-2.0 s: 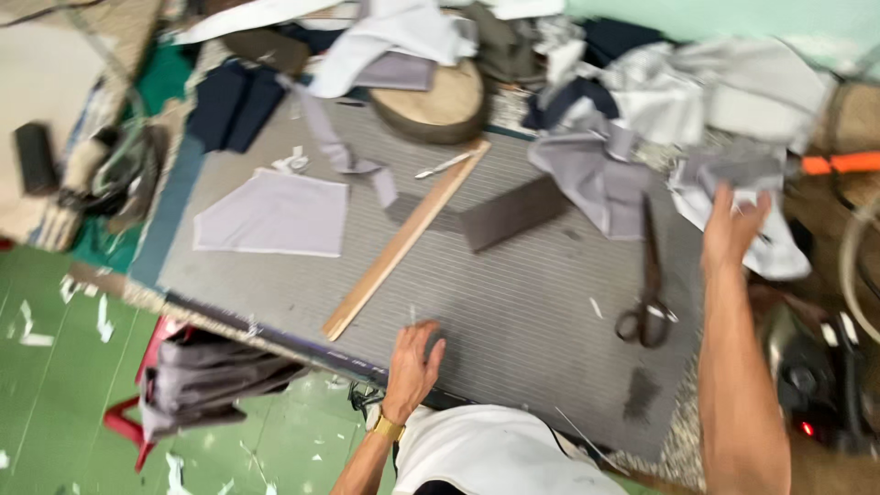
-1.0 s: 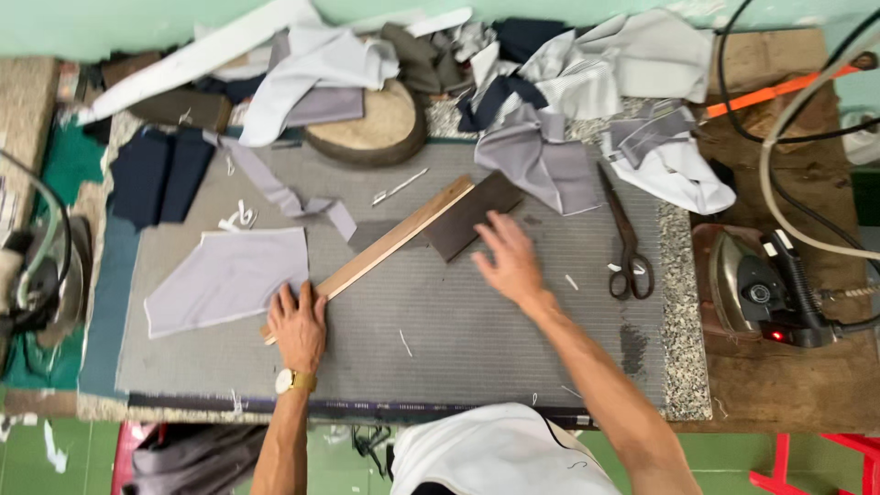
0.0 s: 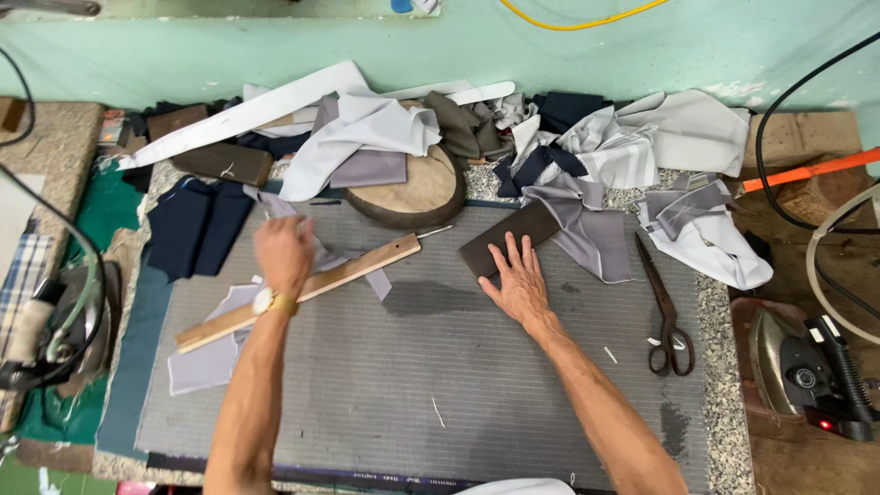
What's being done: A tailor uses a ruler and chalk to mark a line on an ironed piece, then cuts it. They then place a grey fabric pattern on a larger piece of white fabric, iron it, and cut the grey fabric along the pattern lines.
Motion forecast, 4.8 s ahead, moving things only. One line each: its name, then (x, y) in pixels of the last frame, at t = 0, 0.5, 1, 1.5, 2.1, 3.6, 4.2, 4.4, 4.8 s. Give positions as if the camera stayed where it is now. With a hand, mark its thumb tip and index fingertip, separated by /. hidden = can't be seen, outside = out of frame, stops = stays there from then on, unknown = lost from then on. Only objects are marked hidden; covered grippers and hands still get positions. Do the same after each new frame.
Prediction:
flat dark rectangular block: (509, 239) (509, 237) (529, 235) stops
large white fabric piece: (360, 135) (356, 140) (425, 211) (490, 275) (506, 309) (555, 343) (537, 319) (565, 334) (546, 213)
folded grey fabric piece: (366, 168) (366, 168) (359, 136) (376, 170) stops
left hand: (309, 223)/(304, 222) (418, 139)/(411, 140) (404, 176)/(401, 159) (386, 254)/(392, 241) (391, 412)/(404, 417) (570, 455)/(559, 456) (479, 384)/(478, 388) (461, 375)/(466, 376) (387, 160)/(390, 166)
right hand: (481, 281)/(490, 246) (480, 277)/(490, 244) (433, 254)/(473, 172) (592, 228)/(544, 209) (641, 354)/(621, 387) (683, 273)/(669, 268) (600, 426)/(603, 403) (656, 415)/(658, 409) (647, 170)/(639, 171)

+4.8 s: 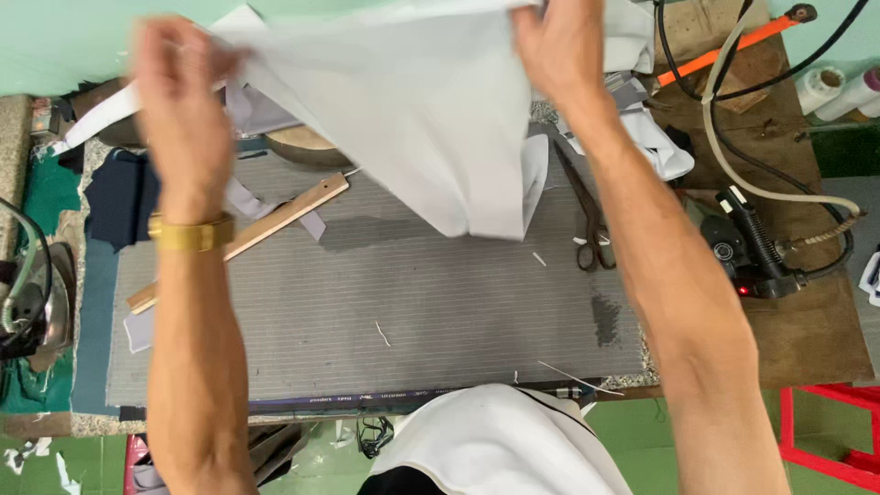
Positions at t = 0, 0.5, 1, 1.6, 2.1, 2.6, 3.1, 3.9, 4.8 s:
large white fabric piece: (426, 110) (417, 231) (434, 302) (462, 290) (462, 284) (462, 292) (434, 201) (433, 234) (412, 263)
left hand: (196, 32)/(205, 41) (218, 395)/(241, 370) outside (386, 255)/(387, 257) (390, 241)/(388, 241) (399, 254)/(393, 235) (323, 178)/(324, 174) (372, 335)/(374, 333) (416, 301)/(402, 268)
right hand: (511, 49)/(503, 52) (596, 278)/(567, 254) (615, 442)/(605, 435) (540, 245)/(541, 242) (540, 241)/(540, 238) (538, 244)/(536, 226) (545, 154)/(541, 146) (527, 322)/(522, 314) (466, 288)/(478, 250)

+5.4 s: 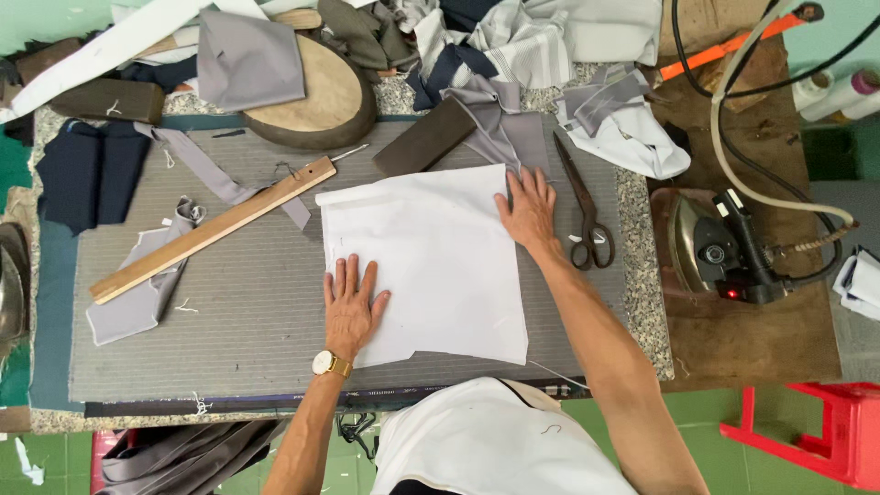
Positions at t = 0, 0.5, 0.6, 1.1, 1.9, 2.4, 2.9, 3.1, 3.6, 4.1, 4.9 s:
grey fabric pattern piece: (505, 127) (497, 124) (502, 121) (516, 87) (441, 251) (431, 269) (435, 286) (435, 286) (435, 286) (430, 279) (429, 281)
small grey fabric scrap: hidden hidden hidden hidden (504, 103) (504, 103) (503, 99) (489, 96) (581, 167) hidden hidden
left hand: (389, 294)/(374, 264) (397, 272)/(382, 250) (401, 277)/(388, 255) (394, 301)/(389, 286) (383, 256)/(394, 244) (357, 312)/(379, 291) (366, 330)/(375, 311) (368, 334)/(374, 311) (367, 326)/(371, 308) (355, 323)/(365, 313) (353, 333)/(360, 327)
right hand: (495, 197)/(507, 174) (505, 149)/(502, 147) (497, 174)/(498, 160) (542, 33)/(536, 25) (471, 236)/(447, 200) (508, 305)/(492, 283) (485, 127)/(492, 106) (501, 104)/(506, 90) (569, 171)/(569, 149) (487, 322)/(485, 310) (510, 316)/(511, 315)

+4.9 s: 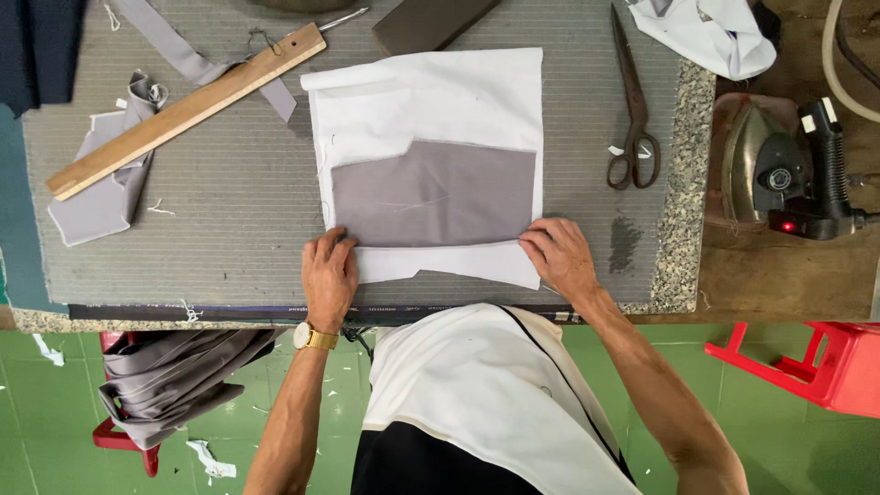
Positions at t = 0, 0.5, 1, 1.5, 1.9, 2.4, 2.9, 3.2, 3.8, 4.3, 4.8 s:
flat dark rectangular block: (435, 19) (435, 19) (435, 19) (435, 19) (435, 19) (435, 19) outside outside outside stops
left hand: (347, 250)/(355, 245) (353, 264)/(363, 254) (361, 270)/(363, 258) (406, 221)/(376, 176) (400, 213)/(376, 167) (366, 163)/(340, 128) (387, 137)/(369, 102) (369, 141)/(346, 108) (366, 101)/(345, 63) (348, 84)/(336, 72) (326, 60)/(315, 29)
right hand: (525, 241)/(525, 240) (529, 256)/(530, 256) (526, 258)/(526, 251) (483, 219)/(498, 173) (482, 222)/(497, 173) (488, 216)/(500, 170) (428, 90)/(424, 48) (420, 35)/outside (450, 98)/(456, 53) (478, 78)/(478, 57) (514, 38)/(517, 5)

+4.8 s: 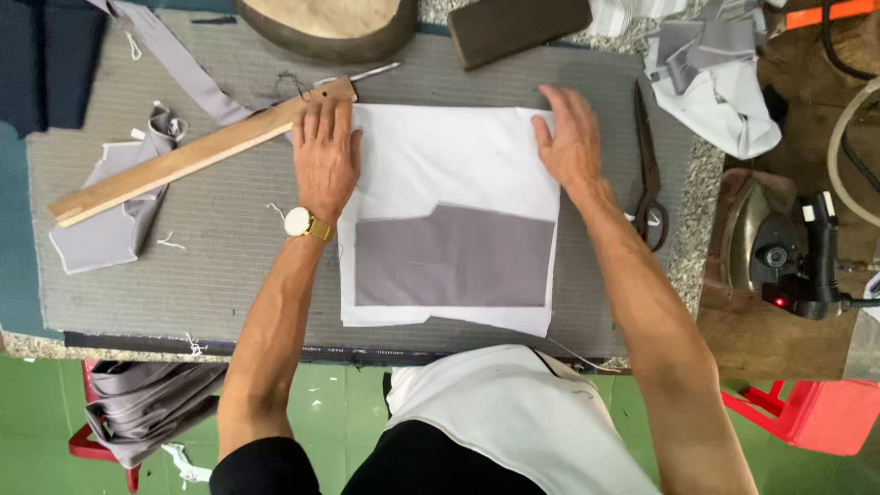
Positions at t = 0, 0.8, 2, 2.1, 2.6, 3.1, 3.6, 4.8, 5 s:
steam iron with black handle and red light: (784, 252) (784, 252) (784, 252) (784, 252) (784, 252) (771, 253) (776, 279) (509, 279) (549, 288)
left hand: (356, 126)/(349, 98) (390, 310)/(370, 277) (418, 277)/(399, 234) (422, 280)/(410, 230) (422, 287)/(417, 244) (362, 313)/(337, 288) (368, 358)/(347, 339) (377, 291)/(370, 259) (347, 288)/(337, 259)
right hand: (538, 117)/(543, 87) (522, 240)/(536, 201) (485, 244)/(497, 198) (479, 268)/(487, 216) (527, 283)/(537, 248) (782, 246)/(817, 218) (785, 245)/(806, 249) (489, 246)/(520, 240) (552, 241)/(575, 245)

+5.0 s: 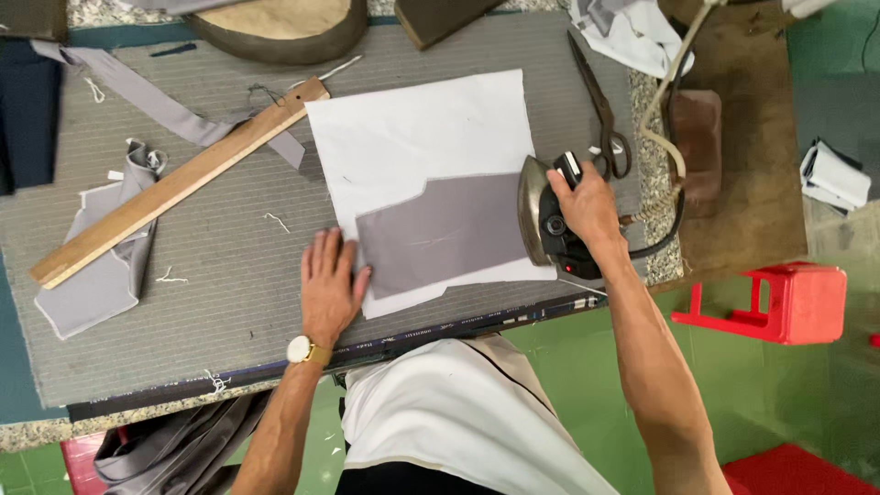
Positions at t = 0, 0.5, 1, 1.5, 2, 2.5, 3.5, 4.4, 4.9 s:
large dark tailor's scissors: (604, 113) (604, 113) (604, 113) (604, 113) (604, 113) (604, 113) (604, 113) (612, 112) (662, 154)
steam iron with black handle and red light: (558, 220) (431, 236) (428, 254) (579, 250) (383, 257) (506, 206) (772, 167) (753, 146) (753, 146)
left hand: (369, 266)/(354, 240) (284, 284)/(264, 264) (277, 286)/(262, 270) (279, 284)/(263, 270) (281, 281)/(262, 268) (284, 284)/(266, 269) (393, 296)/(378, 286) (460, 243)/(450, 232) (459, 245)/(447, 232)
right hand: (552, 173)/(571, 175) (385, 226)/(402, 206) (386, 249)/(401, 231) (564, 220)/(580, 213) (326, 281)/(340, 266) (477, 175)/(497, 175) (773, 117)/(775, 139) (613, 159)/(615, 130) (670, 190)/(682, 158)

